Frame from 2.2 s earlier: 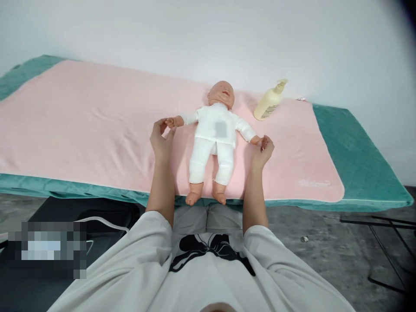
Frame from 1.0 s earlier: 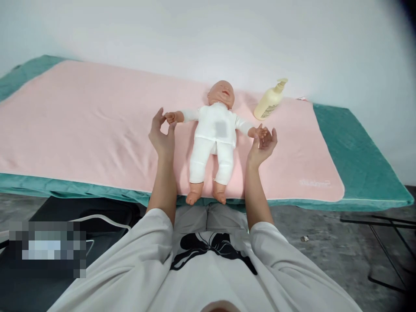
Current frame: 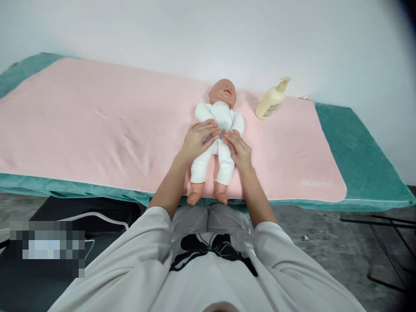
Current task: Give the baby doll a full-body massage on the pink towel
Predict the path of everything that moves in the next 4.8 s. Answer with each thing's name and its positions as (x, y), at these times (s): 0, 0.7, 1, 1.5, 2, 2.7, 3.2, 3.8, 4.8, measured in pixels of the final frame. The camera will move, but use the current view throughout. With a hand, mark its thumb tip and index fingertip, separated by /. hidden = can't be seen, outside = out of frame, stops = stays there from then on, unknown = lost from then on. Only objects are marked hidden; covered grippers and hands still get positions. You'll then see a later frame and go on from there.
left hand: (217, 137)/(221, 128) (207, 129)/(204, 119) (186, 122)/(177, 108) (176, 129)/(165, 119) (174, 137)/(166, 124) (169, 80)/(174, 82) (196, 83)/(196, 90) (196, 77)/(196, 81) (187, 139)/(185, 129)
right hand: (230, 142)/(223, 137) (245, 139)/(249, 127) (260, 138)/(269, 128) (264, 139)/(274, 138) (257, 137)/(274, 137) (257, 103)/(268, 96) (244, 93)/(240, 95) (245, 95)/(241, 97) (247, 144)/(246, 137)

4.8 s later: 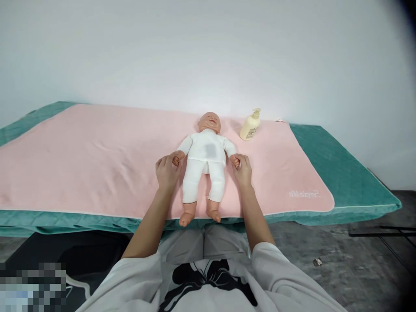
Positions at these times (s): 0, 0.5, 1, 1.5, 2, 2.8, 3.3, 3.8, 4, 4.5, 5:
left hand: (180, 162)/(178, 154) (181, 167)/(178, 158) (168, 133)/(158, 125) (188, 104)/(185, 110) (190, 110)/(186, 116) (184, 146)/(184, 138) (180, 165)/(176, 156) (178, 168)/(175, 161) (175, 166)/(171, 158) (162, 127)/(157, 122) (186, 103)/(184, 107)
right hand: (234, 163)/(232, 156) (237, 168)/(239, 160) (248, 140)/(249, 134) (232, 117)/(230, 117) (230, 123)/(228, 123) (242, 153)/(237, 147) (237, 171)/(238, 159) (241, 166)/(244, 162) (240, 166)/(245, 160) (253, 131)/(254, 127) (233, 111)/(233, 112)

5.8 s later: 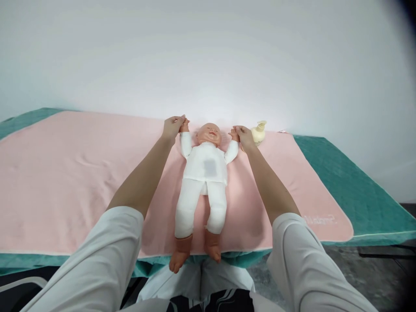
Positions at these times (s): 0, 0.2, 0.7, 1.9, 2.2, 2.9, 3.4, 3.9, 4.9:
left hand: (186, 115)/(186, 122) (189, 118)/(188, 119) (174, 174)/(172, 162) (157, 177)/(152, 172) (156, 168)/(142, 156) (175, 117)/(174, 122) (186, 125)/(185, 128) (191, 124)/(183, 116) (173, 185)/(171, 186)
right hand: (235, 125)/(233, 128) (239, 128)/(238, 127) (240, 184)/(240, 169) (242, 188)/(243, 177) (253, 173)/(264, 165) (238, 126)/(238, 125) (234, 133)/(232, 134) (243, 130)/(246, 127) (239, 192)/(241, 184)

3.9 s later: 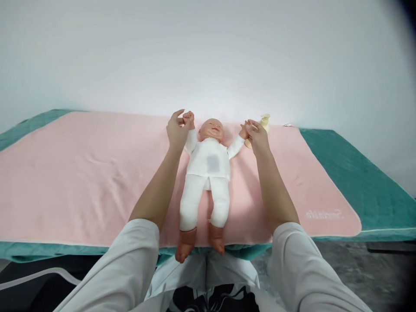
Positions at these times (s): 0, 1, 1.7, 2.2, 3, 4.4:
left hand: (192, 120)/(184, 112) (177, 180)/(175, 182) (161, 159)/(147, 151) (172, 114)/(172, 118) (186, 118)/(185, 127) (175, 170)/(169, 165)
right hand: (245, 124)/(248, 121) (241, 186)/(243, 179) (253, 173)/(260, 164) (247, 127)/(251, 119) (233, 131)/(234, 130) (241, 182)/(254, 170)

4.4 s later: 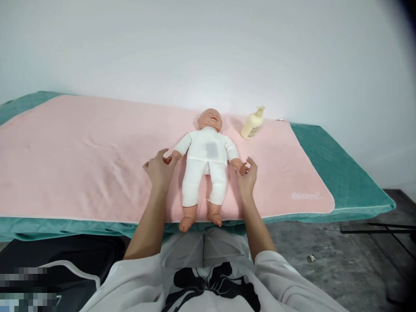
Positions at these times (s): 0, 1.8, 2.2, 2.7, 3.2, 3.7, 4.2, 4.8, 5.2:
right hand: (236, 168)/(248, 157) (233, 120)/(232, 119) (233, 121)/(232, 123) (246, 129)/(251, 121) (240, 168)/(243, 158) (238, 171)/(241, 162) (256, 143)/(260, 138) (236, 112)/(235, 115) (234, 116)/(233, 119)

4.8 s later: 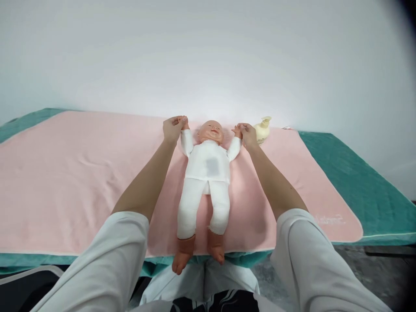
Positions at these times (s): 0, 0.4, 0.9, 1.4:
left hand: (186, 119)/(185, 120) (184, 122)/(186, 126) (179, 126)/(172, 117) (172, 152)/(168, 148)
right hand: (240, 123)/(239, 126) (238, 128)/(236, 130) (249, 132)/(252, 127) (249, 169)/(257, 156)

